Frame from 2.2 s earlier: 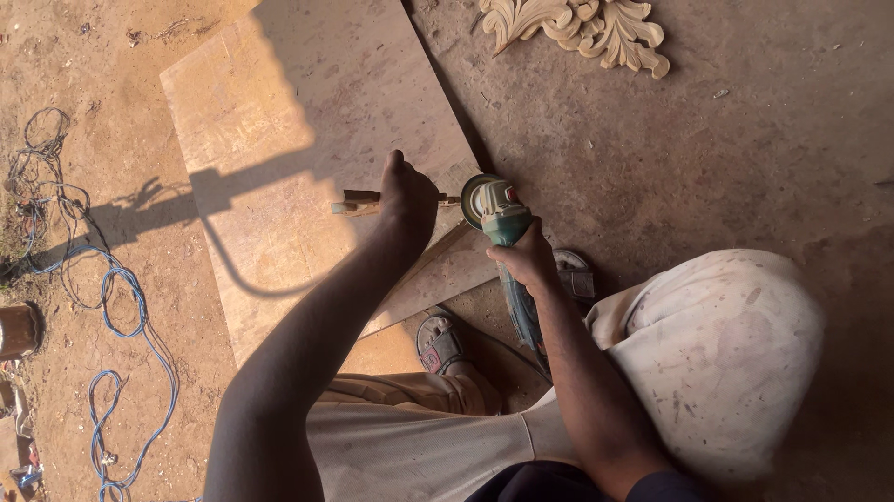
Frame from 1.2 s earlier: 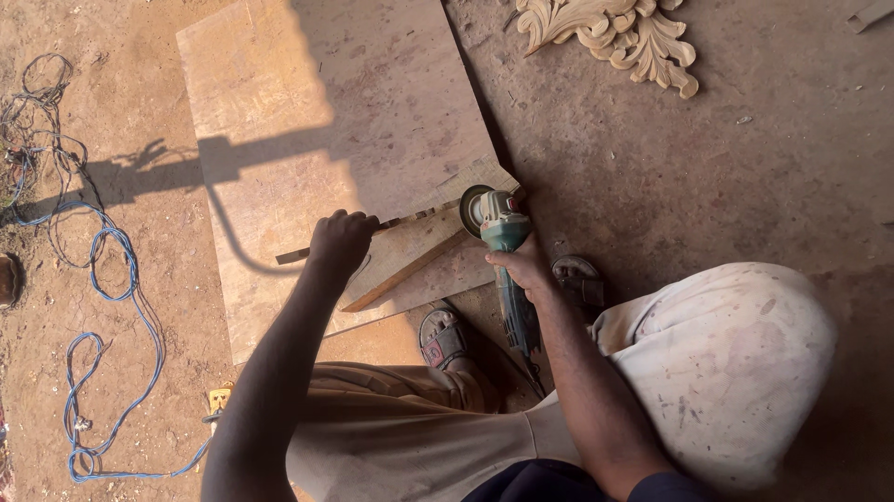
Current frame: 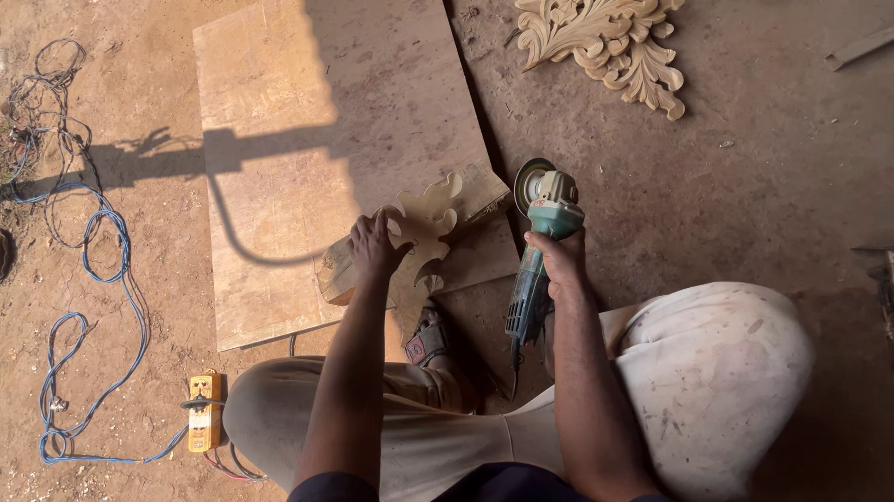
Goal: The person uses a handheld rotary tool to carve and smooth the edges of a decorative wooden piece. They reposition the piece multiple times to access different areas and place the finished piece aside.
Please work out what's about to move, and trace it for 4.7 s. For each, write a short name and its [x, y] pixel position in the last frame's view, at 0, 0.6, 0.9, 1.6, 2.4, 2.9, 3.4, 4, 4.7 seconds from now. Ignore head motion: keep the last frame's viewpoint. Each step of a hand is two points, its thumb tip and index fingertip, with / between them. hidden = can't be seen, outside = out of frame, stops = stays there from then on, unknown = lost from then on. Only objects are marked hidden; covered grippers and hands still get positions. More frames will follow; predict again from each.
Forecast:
green angle grinder: [548, 234] [540, 238] [487, 241] [474, 250] [484, 248] [489, 243] [513, 247] [502, 253] [503, 254]
long carved wooden leaf ornament: [416, 240] [378, 219] [341, 192] [350, 191] [353, 188] [362, 187] [352, 237] [367, 247] [372, 250]
left hand: [414, 250]/[382, 210] [380, 203]/[354, 179] [344, 198]/[315, 184] [352, 192]/[314, 178] [362, 194]/[336, 183] [364, 189]/[349, 184] [398, 226]/[400, 210] [418, 245]/[422, 227] [425, 249]/[428, 229]
right hand: [530, 235]/[551, 215] [524, 241]/[532, 222] [473, 252]/[475, 235] [464, 263]/[463, 242] [466, 261]/[471, 240] [468, 262]/[478, 224] [490, 256]/[526, 220] [489, 271]/[529, 229] [488, 275]/[533, 231]

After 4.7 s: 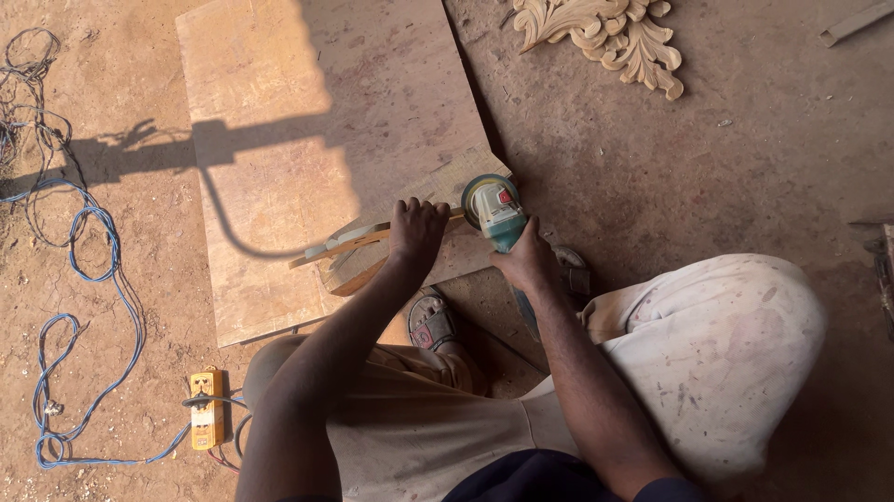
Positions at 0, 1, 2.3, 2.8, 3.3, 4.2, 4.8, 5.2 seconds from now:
green angle grinder: [507, 237] [505, 234] [542, 203] [539, 198] [537, 201] [534, 207] [492, 226] [493, 224]
long carved wooden leaf ornament: [377, 234] [374, 240] [382, 174] [363, 159] [363, 147] [358, 177] [393, 187] [399, 191]
left hand: [430, 234]/[433, 213] [432, 235]/[435, 218] [370, 185]/[374, 173] [361, 173]/[349, 172] [348, 166]/[318, 161] [354, 187]/[335, 182] [386, 193]/[378, 189] [395, 198]/[387, 191]
right hand: [493, 259]/[537, 215] [494, 259]/[533, 214] [519, 216]/[563, 183] [518, 213]/[547, 180] [516, 213]/[548, 180] [511, 215]/[542, 180] [472, 241]/[503, 196] [472, 242]/[503, 197]

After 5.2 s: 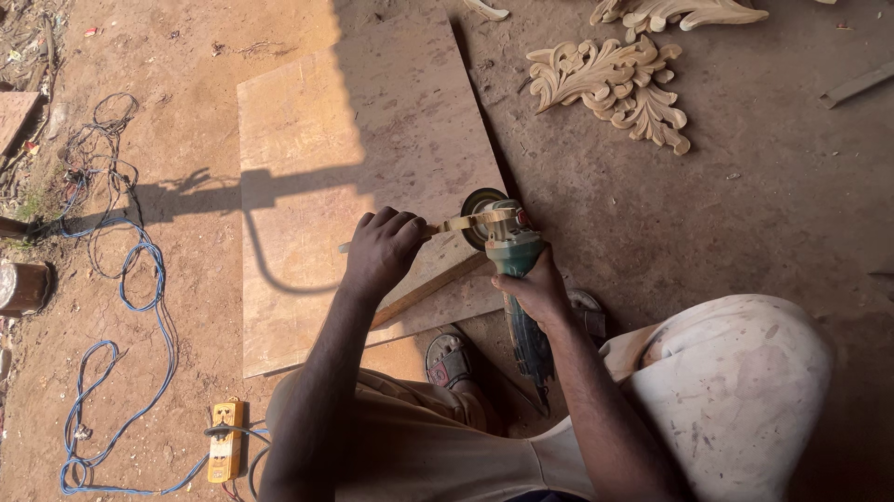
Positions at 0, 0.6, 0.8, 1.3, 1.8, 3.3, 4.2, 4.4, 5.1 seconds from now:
green angle grinder: [517, 265] [522, 266] [510, 271] [514, 274] [507, 278] [528, 283] [526, 281] [518, 281] [530, 281]
long carved wooden leaf ornament: [433, 229] [412, 226] [417, 227] [401, 226] [405, 233] [439, 229] [474, 215] [481, 219] [470, 220]
left hand: [429, 235]/[422, 228] [400, 235]/[392, 228] [402, 237]/[396, 232] [377, 240]/[364, 232] [392, 242]/[382, 237] [436, 233]/[425, 225] [476, 226]/[464, 214] [478, 228]/[468, 219] [470, 230]/[455, 222]
right hand: [497, 280]/[527, 241] [503, 276]/[512, 242] [494, 282]/[502, 245] [500, 280]/[501, 258] [494, 287]/[501, 252] [509, 295]/[516, 270] [511, 299]/[545, 256] [504, 303]/[535, 257] [510, 294]/[542, 259]

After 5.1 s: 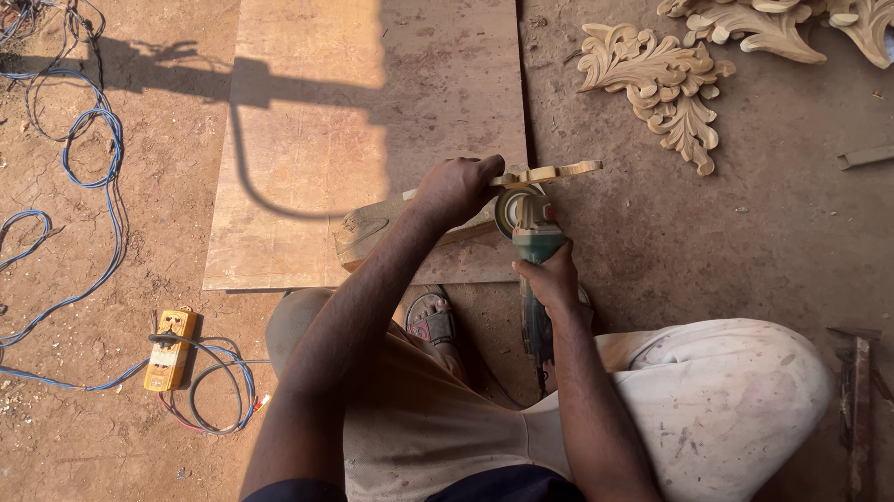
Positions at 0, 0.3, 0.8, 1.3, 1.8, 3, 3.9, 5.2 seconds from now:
green angle grinder: [536, 254] [530, 254] [524, 255] [535, 249] [537, 251] [584, 226] [548, 235] [565, 236]
long carved wooden leaf ornament: [506, 179] [528, 178] [548, 184] [548, 188] [548, 182] [377, 128] [433, 148] [345, 87]
left hand: [503, 190]/[489, 178] [523, 188]/[514, 177] [543, 197]/[537, 177] [547, 199]/[532, 185] [541, 192]/[526, 181] [307, 100]/[304, 99] [429, 164]/[381, 143] [221, 107]/[257, 85]
right hand: [515, 263]/[552, 235] [515, 272]/[555, 234] [512, 273]/[554, 237] [518, 267]/[558, 239] [521, 266]/[559, 239] [566, 228]/[585, 194] [527, 243]/[559, 201] [550, 229]/[557, 215]

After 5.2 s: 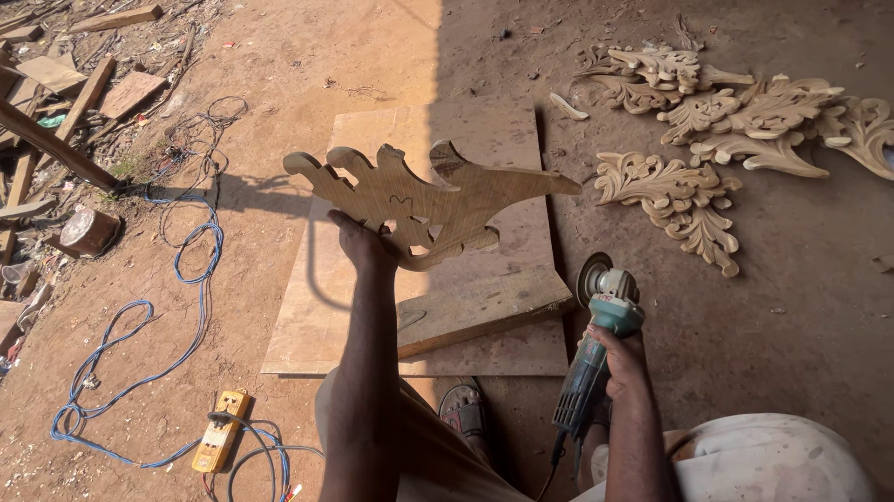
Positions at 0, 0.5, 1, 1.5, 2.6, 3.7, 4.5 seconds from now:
green angle grinder: [605, 335] [577, 324] [532, 320] [515, 324] [619, 351] [613, 354] [640, 382]
long carved wooden leaf ornament: [419, 202] [380, 168] [522, 163] [794, 376] outside stops
carved wooden fan-leaf ornament: [638, 180] [638, 180] [638, 180] [638, 180] [638, 180] [538, 227] [442, 318]
left hand: [329, 214]/[355, 200] [314, 205]/[335, 185] [471, 176]/[459, 156] [796, 405]/[860, 439] [616, 100]/[611, 99] [494, 276]/[496, 286] [419, 355]/[414, 369]
right hand: [589, 326]/[597, 314] [566, 323]/[575, 305] [536, 316]/[525, 308] [561, 333]/[544, 327] [629, 344]/[612, 338] [633, 347]/[616, 339] [662, 368]/[638, 355]

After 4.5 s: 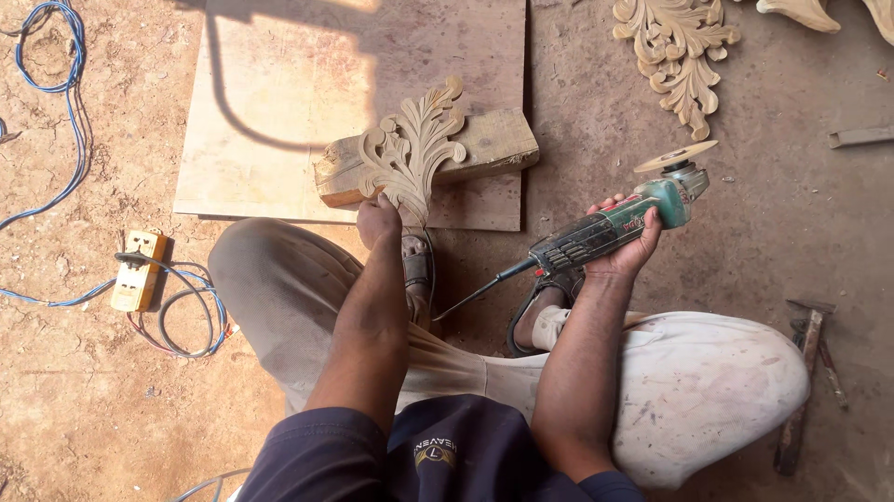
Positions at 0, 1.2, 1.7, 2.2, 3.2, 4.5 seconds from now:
green angle grinder: [629, 223] [632, 231] [602, 218] [606, 215] [637, 214] [766, 151]
carved wooden fan-leaf ornament: [413, 151] [434, 156] [433, 139] [422, 141] [248, 399] [248, 399]
carved wooden scroll-leaf ornament: [668, 31] [668, 31] [668, 31] [668, 31] [668, 31] outside
left hand: [388, 193]/[381, 208] [550, 281]/[589, 264] [450, 194]/[402, 154] [406, 172]/[368, 173] [193, 377]/[190, 382] outside
right hand: [656, 210]/[632, 196] [657, 221]/[627, 208] [629, 209]/[609, 199] [633, 203]/[606, 194] [671, 195]/[647, 189] [792, 139]/[751, 139]

